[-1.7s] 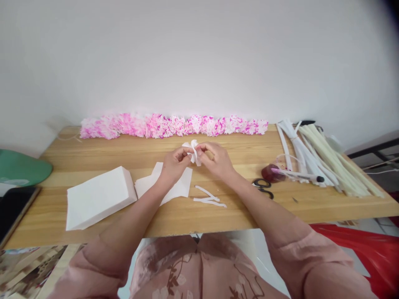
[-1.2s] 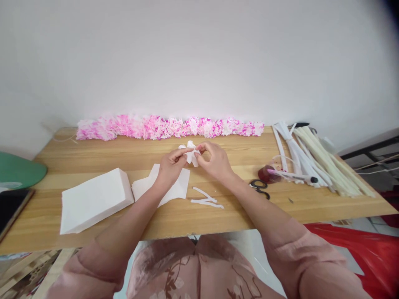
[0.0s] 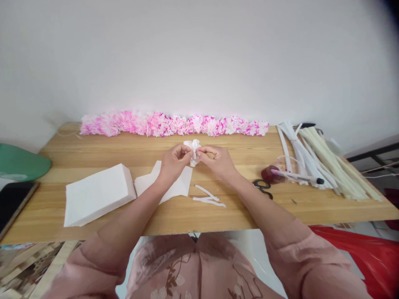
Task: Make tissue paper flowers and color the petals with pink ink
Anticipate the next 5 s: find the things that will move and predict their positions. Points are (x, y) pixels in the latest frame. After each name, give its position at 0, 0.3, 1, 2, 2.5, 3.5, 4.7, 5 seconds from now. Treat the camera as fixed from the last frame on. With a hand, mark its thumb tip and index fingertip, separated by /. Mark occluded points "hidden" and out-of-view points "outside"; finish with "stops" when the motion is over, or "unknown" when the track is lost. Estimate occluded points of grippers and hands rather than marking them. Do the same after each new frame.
right hand: (198, 153)/(194, 156) (198, 152)/(193, 155) (198, 152)/(193, 155) (198, 153)/(194, 156) (201, 150)/(199, 143) (200, 152)/(195, 139) (201, 150)/(195, 151) (202, 146)/(199, 148)

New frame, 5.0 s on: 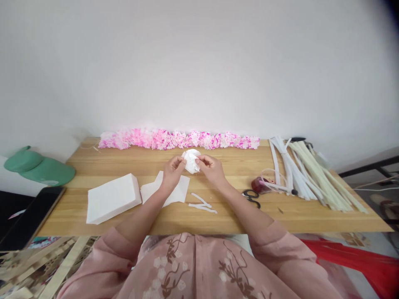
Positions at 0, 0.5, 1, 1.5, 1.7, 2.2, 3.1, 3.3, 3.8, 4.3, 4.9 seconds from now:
left hand: (186, 160)/(185, 166) (190, 164)/(189, 166) (187, 161)/(186, 165) (188, 162)/(187, 166) (185, 159)/(184, 162) (189, 163)/(184, 154) (190, 163)/(182, 149) (187, 165)/(182, 149) (187, 162)/(180, 149) (186, 158)/(185, 152) (184, 161)/(185, 163)
right hand: (197, 160)/(195, 161) (195, 164)/(191, 165) (197, 160)/(194, 162) (200, 156)/(198, 162) (199, 158)/(196, 162) (194, 163)/(196, 168) (194, 165)/(195, 170) (195, 164)/(196, 169) (195, 163)/(195, 167) (196, 164)/(193, 166) (199, 159)/(195, 159)

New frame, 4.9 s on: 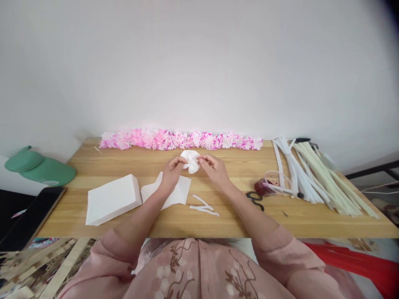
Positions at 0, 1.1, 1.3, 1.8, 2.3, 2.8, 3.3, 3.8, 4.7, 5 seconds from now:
left hand: (185, 162)/(186, 164) (193, 164)/(192, 165) (190, 162)/(189, 165) (193, 165)/(191, 166) stops
right hand: (200, 160)/(197, 160) (197, 164)/(195, 165) stops

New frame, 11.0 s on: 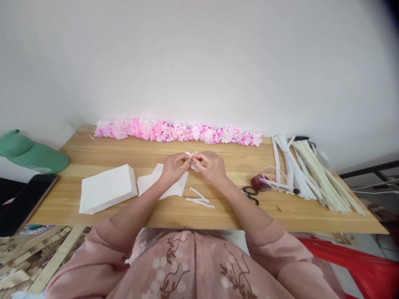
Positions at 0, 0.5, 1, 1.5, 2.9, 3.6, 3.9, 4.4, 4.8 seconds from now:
left hand: (190, 160)/(190, 165) (189, 159)/(190, 164) (191, 159)/(190, 164) (191, 160)/(190, 165) (191, 157)/(189, 162) (190, 157)/(190, 161) (189, 156)/(189, 160) (191, 156)/(189, 156) (188, 157)/(187, 162)

